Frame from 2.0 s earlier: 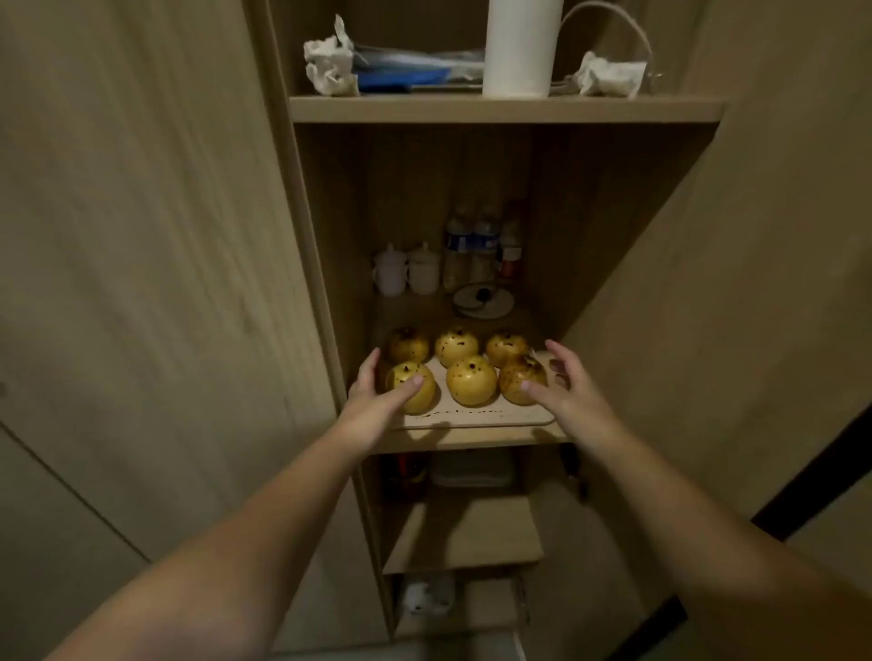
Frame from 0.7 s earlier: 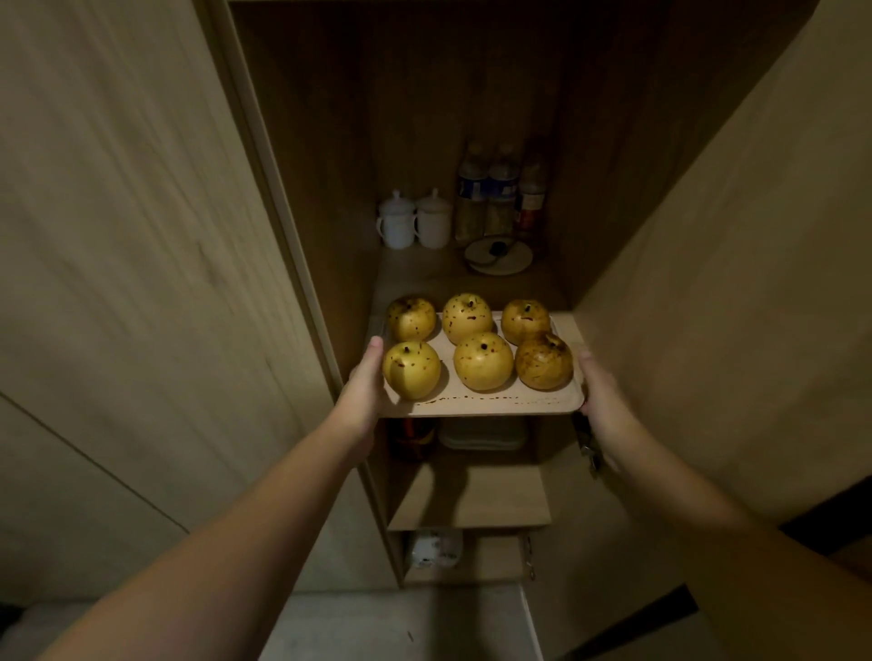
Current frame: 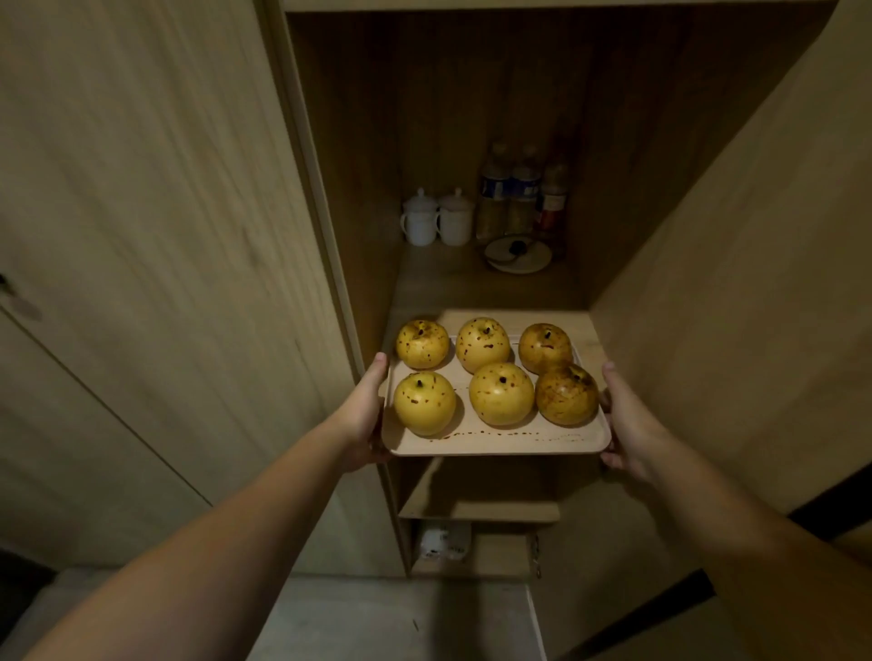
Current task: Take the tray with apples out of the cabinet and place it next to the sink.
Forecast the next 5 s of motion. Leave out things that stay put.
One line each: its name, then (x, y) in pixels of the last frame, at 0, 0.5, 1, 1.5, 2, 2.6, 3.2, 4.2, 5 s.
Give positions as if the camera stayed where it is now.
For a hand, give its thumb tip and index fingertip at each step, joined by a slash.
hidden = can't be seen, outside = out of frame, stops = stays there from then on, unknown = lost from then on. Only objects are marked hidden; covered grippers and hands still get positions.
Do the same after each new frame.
pale pink plastic tray: (493, 393) (494, 402) (495, 416) (498, 445) (439, 507) (59, 594) outside hidden hidden
small golden speckled apple: (422, 345) (421, 352) (419, 362) (417, 385) (344, 425) outside outside hidden hidden
yellow apple with dark spots: (482, 343) (483, 351) (483, 363) (484, 387) (428, 430) (30, 502) outside hidden hidden
small orange-yellow apple: (545, 348) (547, 356) (548, 367) (555, 394) (516, 442) (128, 488) outside hidden hidden
greenish-yellow speckled apple: (425, 402) (422, 414) (421, 430) (419, 456) (341, 521) outside outside hidden hidden
large yellow apple: (501, 394) (502, 406) (501, 420) (506, 448) (453, 514) (75, 590) outside hidden hidden
brown mottled apple: (567, 395) (569, 406) (571, 421) (582, 451) (546, 521) (179, 560) outside hidden hidden
left hand: (385, 358)/(426, 405) (387, 354)/(439, 397) (384, 363)/(440, 397) (376, 385)/(438, 410) (286, 431)/(365, 471) outside unknown
right hand: (607, 365)/(571, 401) (597, 362)/(553, 403) (592, 361)/(555, 405) (605, 392)/(566, 431) (579, 436)/(527, 487) (237, 448)/(205, 517) outside unknown

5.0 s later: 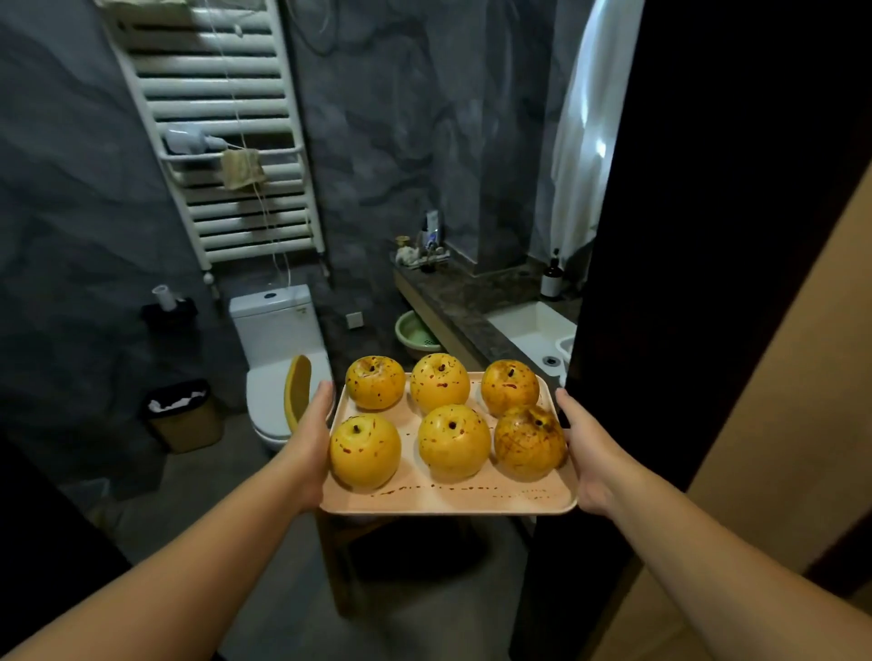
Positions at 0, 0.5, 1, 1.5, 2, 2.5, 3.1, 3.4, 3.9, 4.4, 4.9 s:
pale pink plastic tray: (450, 440) (445, 405) (437, 398) (407, 340) (413, 296) (438, 291) (482, 283) (492, 283) (497, 288) (501, 276) (483, 276)
small golden speckled apple: (375, 382) (375, 360) (373, 356) (366, 308) (383, 269) (410, 265) (454, 261) (464, 259) (471, 263) (478, 251) (464, 259)
yellow apple with dark spots: (440, 382) (435, 356) (427, 354) (408, 307) (416, 271) (441, 267) (483, 262) (493, 261) (500, 266) (504, 255) (486, 261)
small orange-yellow apple: (510, 387) (495, 357) (484, 356) (451, 312) (451, 275) (474, 271) (515, 265) (526, 265) (531, 272) (532, 261) (508, 265)
greenish-yellow speckled apple: (364, 451) (374, 412) (370, 403) (356, 337) (369, 289) (396, 284) (444, 276) (453, 275) (461, 277) (467, 265) (455, 270)
large yellow apple: (454, 440) (450, 404) (440, 398) (414, 342) (419, 299) (443, 293) (484, 285) (493, 285) (499, 289) (503, 277) (484, 280)
brown mottled apple: (529, 442) (512, 404) (499, 398) (460, 346) (456, 302) (477, 297) (519, 289) (528, 289) (533, 294) (534, 282) (509, 282)
left hand: (330, 379)/(384, 413) (337, 356)/(382, 386) (334, 347)/(372, 379) (338, 300)/(370, 329) (357, 259)/(388, 287) (387, 256)/(414, 280) (435, 253)/(459, 271) (445, 252)/(465, 277) (453, 253)/(473, 277) (460, 244)/(479, 270) (448, 254)/(464, 270)
right hand: (556, 388)/(513, 426) (532, 359)/(496, 388) (520, 356)/(482, 385) (484, 317)/(451, 340) (482, 281)/(455, 298) (498, 272)/(487, 302) (537, 267)/(519, 293) (548, 267)/(526, 287) (552, 271)/(537, 296) (551, 262)/(538, 278) (522, 270)/(508, 280)

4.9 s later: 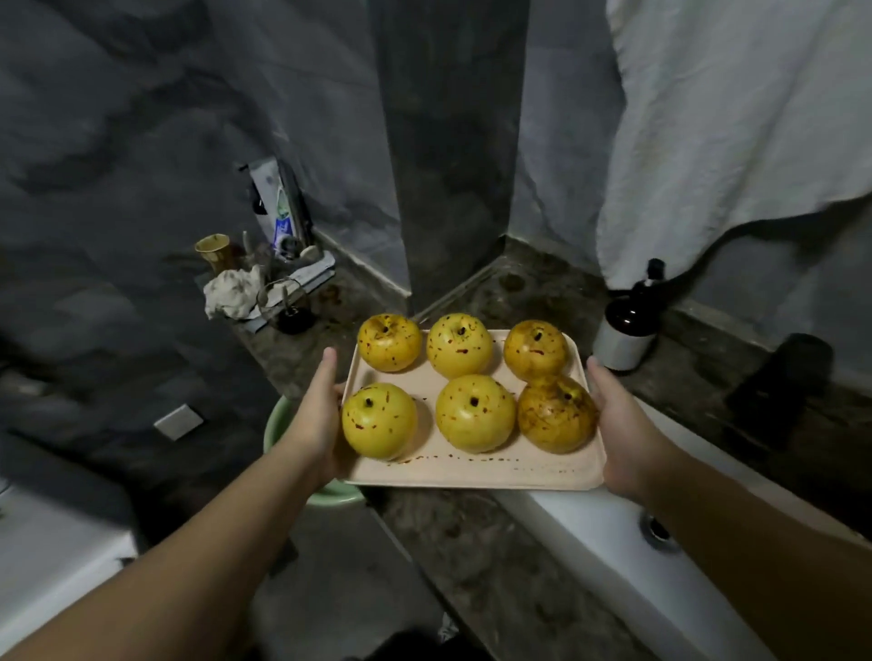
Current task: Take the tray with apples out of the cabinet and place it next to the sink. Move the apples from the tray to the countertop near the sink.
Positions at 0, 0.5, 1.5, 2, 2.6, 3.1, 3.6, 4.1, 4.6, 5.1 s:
pale pink plastic tray: (470, 406) (412, 391) (371, 405) (367, 407) (357, 398) stops
small golden speckled apple: (390, 342) (328, 341) (285, 366) (277, 371) (267, 367) stops
yellow apple with dark spots: (461, 345) (388, 334) (341, 349) (334, 350) (322, 342) (321, 337) (321, 332) stops
small orange-yellow apple: (535, 350) (448, 325) (395, 331) (386, 328) (369, 317) (371, 314) (383, 321) (464, 288) (515, 264) (514, 263)
greenish-yellow speckled apple: (380, 420) (328, 405) (299, 424) (296, 429) (292, 419) stops
large yellow apple: (476, 413) (406, 386) (368, 392) (363, 390) (354, 376) stops
brown mottled apple: (557, 413) (471, 373) (423, 371) (416, 364) (402, 348) (404, 350) (406, 346) (528, 308) (548, 292) (545, 294)
left hand: (336, 349)/(402, 387) (285, 355)/(342, 375) (243, 389)/(295, 399) (239, 401)/(282, 408) (238, 403)/(281, 407) (374, 336)/(368, 294) (384, 346)/(376, 311) (472, 314)/(454, 283) (519, 289)/(505, 255) (519, 290)/(508, 240)
right hand: (581, 359)/(534, 383) (478, 326)/(467, 360) (424, 316)/(432, 348) (424, 314)/(435, 336) (403, 308)/(397, 322) (400, 378)/(396, 321) (401, 371)/(398, 322) (504, 331)/(542, 274) (528, 303)/(572, 266) (524, 309)/(568, 270)

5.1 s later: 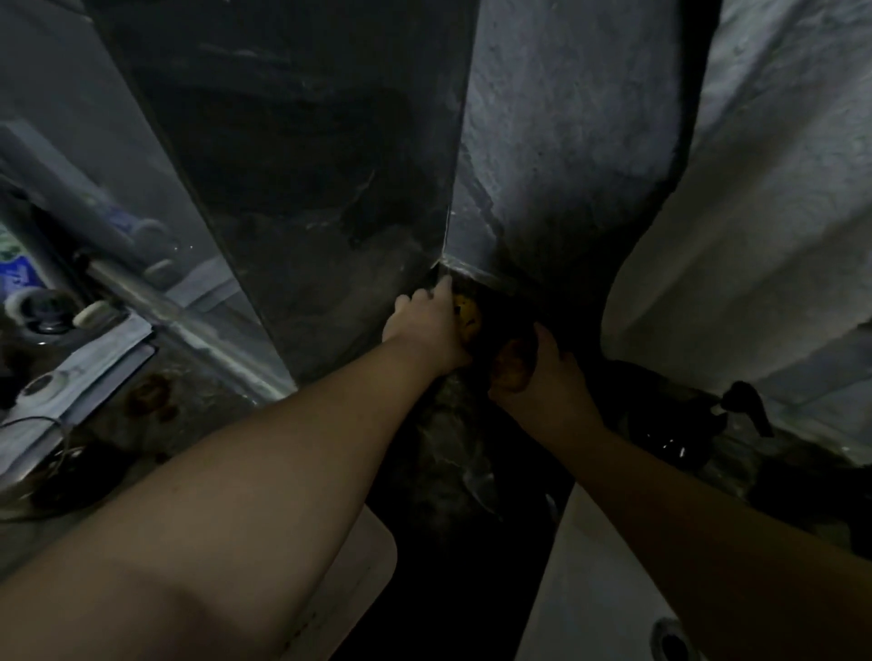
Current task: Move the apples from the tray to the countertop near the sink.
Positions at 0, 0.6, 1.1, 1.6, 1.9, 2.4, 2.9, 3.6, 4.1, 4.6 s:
yellow apple with dark spots: (106, 610) (106, 610) (144, 581) (177, 552) (352, 444) (431, 370) (424, 373) stops
large yellow apple: (218, 650) (218, 650) (213, 655) (258, 607) (442, 464) (478, 423) (478, 425) stops
left hand: (473, 360)/(445, 274) (229, 486)/(263, 409) (146, 654)/(176, 494) (199, 617)/(183, 488) (367, 502)/(347, 393) (441, 415)/(417, 326) (428, 427)/(410, 323) outside/(16, 572) outside/(19, 589) outside/(37, 592)
right hand: (487, 393)/(538, 323) (344, 521)/(327, 449) outside/(192, 565) outside/(231, 529) (425, 519)/(443, 404) (453, 465)/(493, 373) (451, 470)/(496, 376) outside/(158, 616) outside outside

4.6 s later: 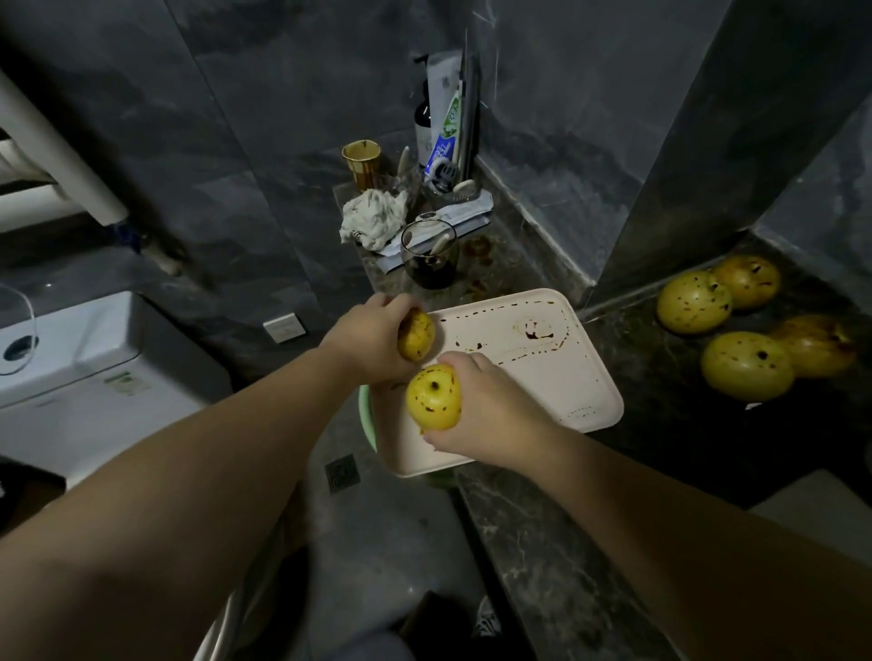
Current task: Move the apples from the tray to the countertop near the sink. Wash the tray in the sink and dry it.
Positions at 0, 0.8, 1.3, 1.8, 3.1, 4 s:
pale pink plastic tray: (493, 375) (493, 375) (493, 375) (484, 384) (763, 563) outside
small golden speckled apple: (411, 335) (655, 331) (642, 334) (635, 328) stops
greenish-yellow speckled apple: (435, 397) (687, 395) stops
left hand: (424, 373)/(419, 306) (660, 367)/(666, 287) (634, 376)/(653, 288) (444, 356)/(419, 292) (655, 491)/(587, 368) outside/(823, 537)
right hand: (423, 435)/(436, 361) (652, 420)/(712, 361) (644, 421)/(711, 362) (592, 403)/(607, 366) outside outside

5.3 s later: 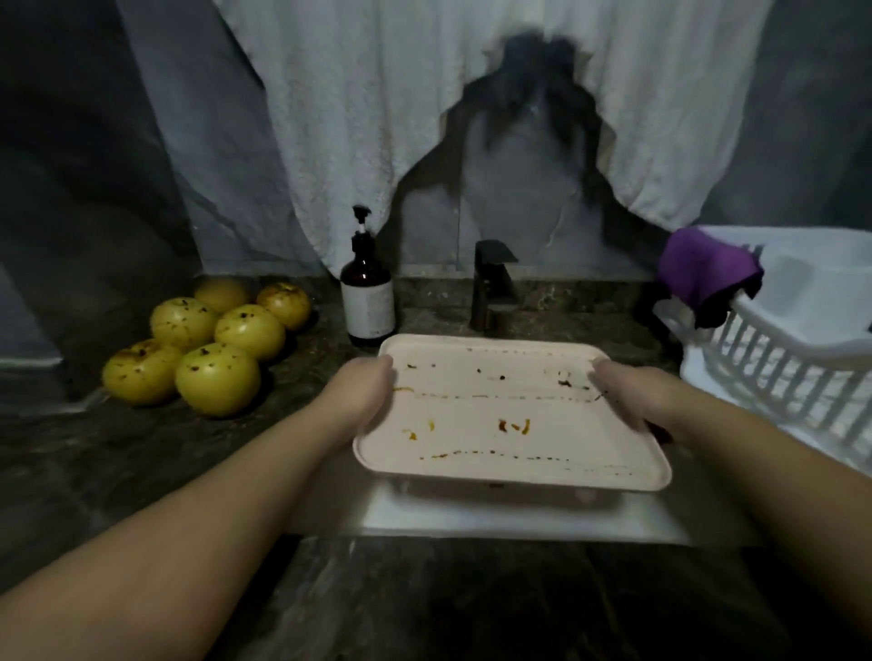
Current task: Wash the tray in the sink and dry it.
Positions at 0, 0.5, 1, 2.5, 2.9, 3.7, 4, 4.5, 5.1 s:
pale pink plastic tray: (504, 409) (517, 397) (504, 405) (510, 408) (508, 413) (498, 399) (496, 402) (511, 404) (516, 412)
left hand: (382, 353)/(386, 364) (388, 372)/(411, 377) (379, 368)/(399, 380) unknown
right hand: (594, 358)/(604, 383) (575, 289)/(582, 294) (488, 292)/(499, 272) (628, 383)/(616, 384) (619, 378)/(612, 373) (613, 400)/(605, 401) (606, 401)/(596, 393) (619, 379)/(601, 365) (630, 390)/(615, 382)

